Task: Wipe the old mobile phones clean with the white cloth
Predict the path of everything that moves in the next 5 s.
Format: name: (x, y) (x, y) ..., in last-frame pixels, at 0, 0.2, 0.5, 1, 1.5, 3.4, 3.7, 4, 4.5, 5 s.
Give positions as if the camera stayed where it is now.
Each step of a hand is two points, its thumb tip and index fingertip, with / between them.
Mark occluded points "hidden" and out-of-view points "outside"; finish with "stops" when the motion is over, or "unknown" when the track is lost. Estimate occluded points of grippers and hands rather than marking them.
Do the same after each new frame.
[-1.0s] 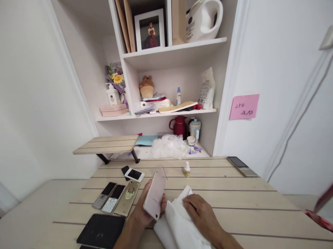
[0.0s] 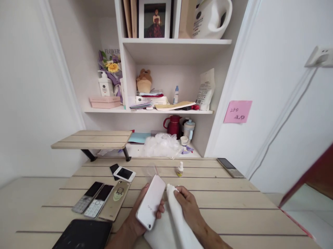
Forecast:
rose-gold smartphone with white front: (151, 202) (155, 205) (154, 207) (157, 215) (158, 220) hidden (160, 216) (160, 216) (167, 209) (159, 217)
white cleaning cloth: (176, 223) (177, 224) (175, 227) (182, 238) (180, 241) (176, 228) (170, 235) (175, 243) (159, 247) (176, 243)
left hand: (151, 185)/(164, 195) (153, 188)/(168, 199) (155, 189)/(169, 199) (158, 190)/(174, 215) (158, 193)/(173, 227) unknown
right hand: (175, 190)/(170, 195) (175, 191)/(171, 196) (174, 194)/(170, 198) (176, 195)/(171, 189) (176, 203)/(168, 191) (172, 206)/(164, 192) (167, 217)/(161, 200) (169, 215)/(160, 200) (161, 234)/(151, 219) (172, 209)/(167, 191)

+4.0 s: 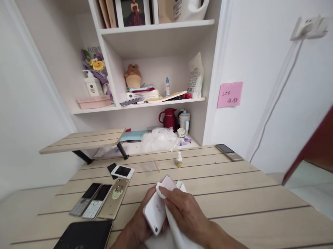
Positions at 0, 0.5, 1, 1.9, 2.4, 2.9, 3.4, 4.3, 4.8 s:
rose-gold smartphone with white front: (157, 207) (165, 198) (156, 208) (157, 206) (157, 208) (158, 208) (158, 209) (158, 203) (163, 212)
white cleaning cloth: (175, 232) (158, 239) (176, 232) (181, 230) (179, 231) (157, 245) (181, 233) (184, 228) (187, 229)
left hand: (158, 187)/(167, 204) (158, 188)/(166, 206) (156, 188)/(167, 212) (155, 188)/(169, 211) (156, 188)/(170, 215) unknown
right hand: (167, 205)/(157, 192) (159, 225)/(148, 212) (170, 198)/(163, 182) (173, 192)/(167, 177) (171, 196)/(163, 181) (159, 233)/(146, 218) (174, 192)/(168, 176) (175, 184)/(172, 190) (177, 182)/(171, 185)

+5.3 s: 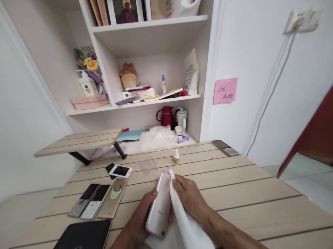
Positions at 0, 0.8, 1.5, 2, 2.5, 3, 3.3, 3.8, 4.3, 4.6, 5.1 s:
rose-gold smartphone with white front: (160, 205) (161, 199) (156, 207) (144, 198) (143, 197) (146, 197) (144, 196) (146, 196) (150, 201) (154, 208) (157, 212)
white cleaning cloth: (184, 225) (185, 230) (182, 243) (170, 245) (157, 244) outside outside (153, 248) (167, 230) (174, 215) (174, 212)
left hand: (156, 188)/(170, 209) (156, 185)/(171, 187) (150, 183)/(171, 188) (136, 180)/(152, 181) (132, 182)/(150, 184) (134, 183)/(155, 186) (134, 182)/(153, 187) (137, 182)/(155, 187) (147, 179)/(160, 189) (155, 183)/(168, 194) (157, 187)/(171, 210)
right hand: (174, 179)/(172, 188) (169, 185)/(175, 195) (164, 194)/(172, 205) (158, 210)/(171, 220) (159, 219)/(152, 213) (158, 223)/(149, 214) (158, 225)/(149, 215) (157, 228)/(147, 218) (164, 206)/(156, 199) (169, 192)/(163, 183) (170, 189)/(163, 180)

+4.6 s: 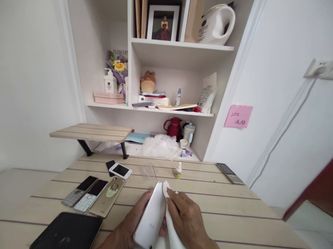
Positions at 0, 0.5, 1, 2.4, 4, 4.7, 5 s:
rose-gold smartphone with white front: (152, 216) (154, 221) (152, 218) (154, 220) (154, 221) (160, 213) (156, 206)
white cleaning cloth: (171, 230) (172, 226) (175, 229) (175, 233) (175, 238) (181, 227) (174, 230)
left hand: (157, 190)/(168, 205) (158, 195)/(169, 223) (153, 192)/(169, 216) (156, 193)/(168, 225) (157, 194)/(169, 224) (150, 200)/(162, 207) (144, 211)/(152, 193)
right hand: (170, 204)/(164, 193) (172, 201)/(166, 189) (175, 196)/(171, 202) (174, 197)/(171, 204) (175, 198)/(168, 197) (174, 190)/(173, 201) (169, 197)/(175, 210)

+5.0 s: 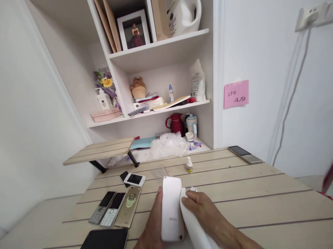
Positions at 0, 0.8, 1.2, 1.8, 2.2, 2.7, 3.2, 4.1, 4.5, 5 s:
rose-gold smartphone with white front: (172, 208) (172, 211) (170, 210) (161, 204) stops
white cleaning cloth: (194, 228) (196, 235) (194, 240) outside outside outside outside outside outside outside
left hand: (160, 216)/(166, 196) (164, 190)/(184, 195) (162, 191)/(183, 196) (152, 187)/(172, 192) (150, 187)/(167, 192) (151, 187)/(167, 191) (148, 188)/(164, 191) (152, 189)/(167, 193) stops
right hand: (182, 196)/(191, 208) (182, 204)/(193, 213) (180, 209)/(189, 220) (175, 226)/(188, 236) (173, 229)/(185, 239) (182, 217)/(180, 215) (179, 228)/(173, 229) (176, 238)/(166, 227) (178, 232)/(169, 225) (179, 230)/(171, 226)

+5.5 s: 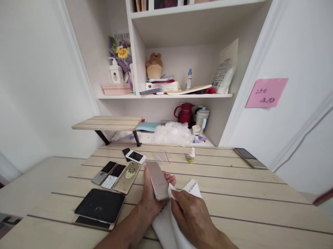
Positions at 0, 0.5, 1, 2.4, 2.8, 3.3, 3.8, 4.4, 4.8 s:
rose-gold smartphone with white front: (158, 181) (160, 181) (160, 181) (158, 178) (161, 182) (168, 188) (167, 190) (166, 190) (169, 195)
white cleaning cloth: (169, 226) (168, 227) (169, 227) (175, 218) (177, 218) (186, 217) (186, 216) (187, 216) (192, 218)
left hand: (150, 167)/(164, 173) (155, 167)/(165, 175) (156, 167)/(165, 175) (153, 166)/(170, 167) (156, 166)/(175, 171) (163, 171)/(178, 172) (164, 172)/(177, 172) (162, 171)/(180, 176) (169, 174)/(194, 195)
right hand: (174, 202)/(167, 196) (172, 205)/(165, 192) (172, 205)/(164, 191) (176, 199)/(167, 185) (176, 192)/(170, 178) (180, 181)/(172, 173) (178, 183)/(177, 194) (178, 185)/(187, 196) (183, 181)/(184, 187)

